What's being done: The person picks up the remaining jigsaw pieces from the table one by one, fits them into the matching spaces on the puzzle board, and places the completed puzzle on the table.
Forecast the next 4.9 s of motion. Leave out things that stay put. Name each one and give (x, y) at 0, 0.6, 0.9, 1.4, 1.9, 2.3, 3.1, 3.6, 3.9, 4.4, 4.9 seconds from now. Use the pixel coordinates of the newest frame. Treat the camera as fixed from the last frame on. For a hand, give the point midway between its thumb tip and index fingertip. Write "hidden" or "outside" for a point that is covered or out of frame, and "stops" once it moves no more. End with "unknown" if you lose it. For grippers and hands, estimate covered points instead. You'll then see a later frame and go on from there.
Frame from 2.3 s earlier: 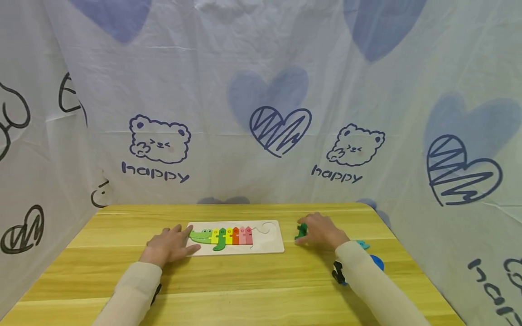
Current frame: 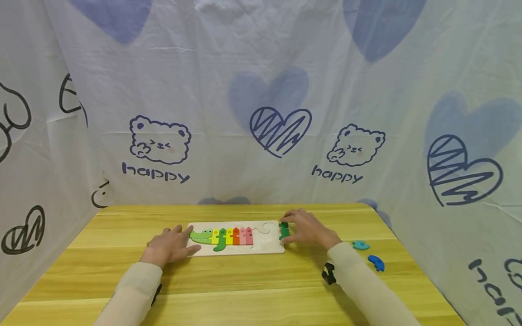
dark green crocodile leg puzzle piece: (285, 231) (274, 233) (269, 234) (263, 237) (261, 239) (260, 240) stops
right hand: (278, 228) (268, 230) (263, 231) (257, 234) (255, 236) (254, 236) stops

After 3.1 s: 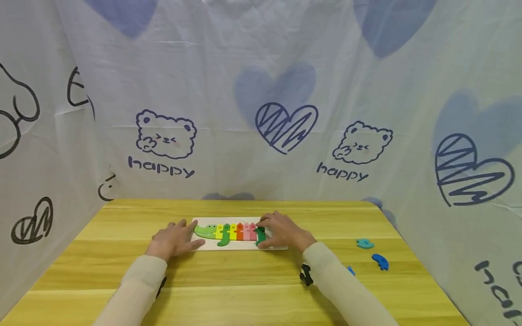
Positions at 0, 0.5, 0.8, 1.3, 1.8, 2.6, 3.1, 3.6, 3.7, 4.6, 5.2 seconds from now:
small blue square puzzle piece: (351, 271) (351, 271) (351, 271) (351, 271) (351, 271) (351, 271) (351, 271) (351, 271) (351, 271) (346, 271) (335, 261)
right hand: (255, 232) (255, 232) (254, 232) (254, 233) (254, 233) (265, 231) (291, 240) (318, 252) (323, 254) (336, 267) (325, 258)

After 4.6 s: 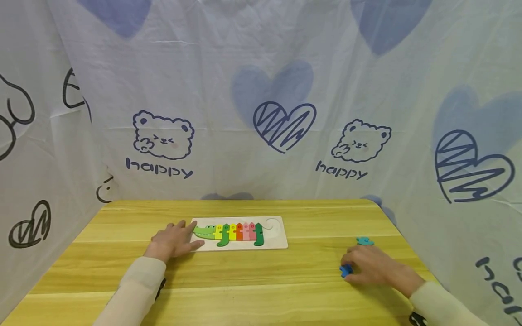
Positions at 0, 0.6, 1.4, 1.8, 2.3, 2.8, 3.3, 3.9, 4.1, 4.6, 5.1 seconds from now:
small blue square puzzle piece: (346, 271) (334, 261) (303, 245) (289, 238) (279, 234) (272, 233) (270, 234) stops
right hand: (336, 267) (325, 257) (296, 242) (284, 236) (274, 232) (267, 230) (265, 230) stops

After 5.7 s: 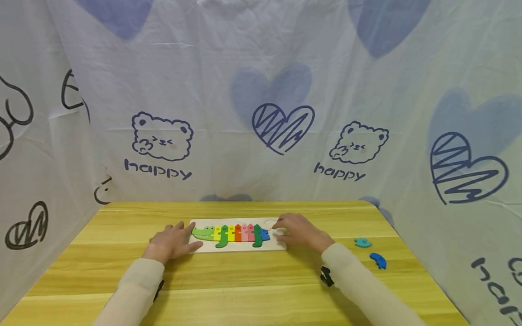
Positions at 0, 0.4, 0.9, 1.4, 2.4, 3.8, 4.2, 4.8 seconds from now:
turquoise puzzle piece: (363, 243) (363, 243) (363, 243) (363, 243) (360, 242) (317, 228) (306, 229) (292, 231)
right hand: (272, 230) (297, 231) (331, 233) (351, 235) (350, 238) (311, 226) (301, 228) (288, 229)

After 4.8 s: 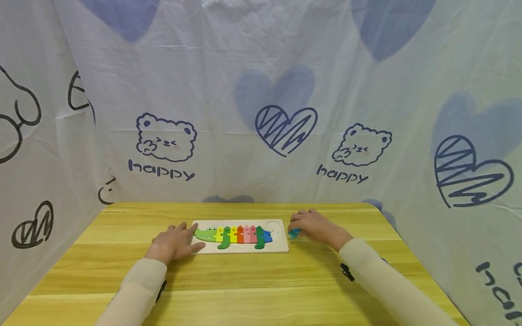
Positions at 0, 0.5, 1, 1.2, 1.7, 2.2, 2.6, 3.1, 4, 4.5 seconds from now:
turquoise puzzle piece: (294, 233) (282, 233) (276, 235) stops
right hand: (290, 231) (279, 230) (273, 231) (271, 231) (271, 231) (271, 232) (271, 232) (284, 231) (335, 239) (362, 250)

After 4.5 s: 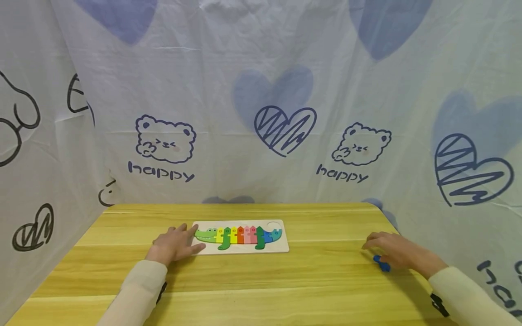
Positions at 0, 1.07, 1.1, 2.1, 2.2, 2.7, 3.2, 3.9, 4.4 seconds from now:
dark blue curved tail puzzle piece: (382, 264) (370, 261) (369, 260) (358, 255) (358, 255) (355, 252) (338, 237) (309, 226) (297, 223)
right hand: (363, 250) (358, 254) (358, 253) (346, 253) (345, 253) (343, 250) (326, 236) (299, 226) (289, 223)

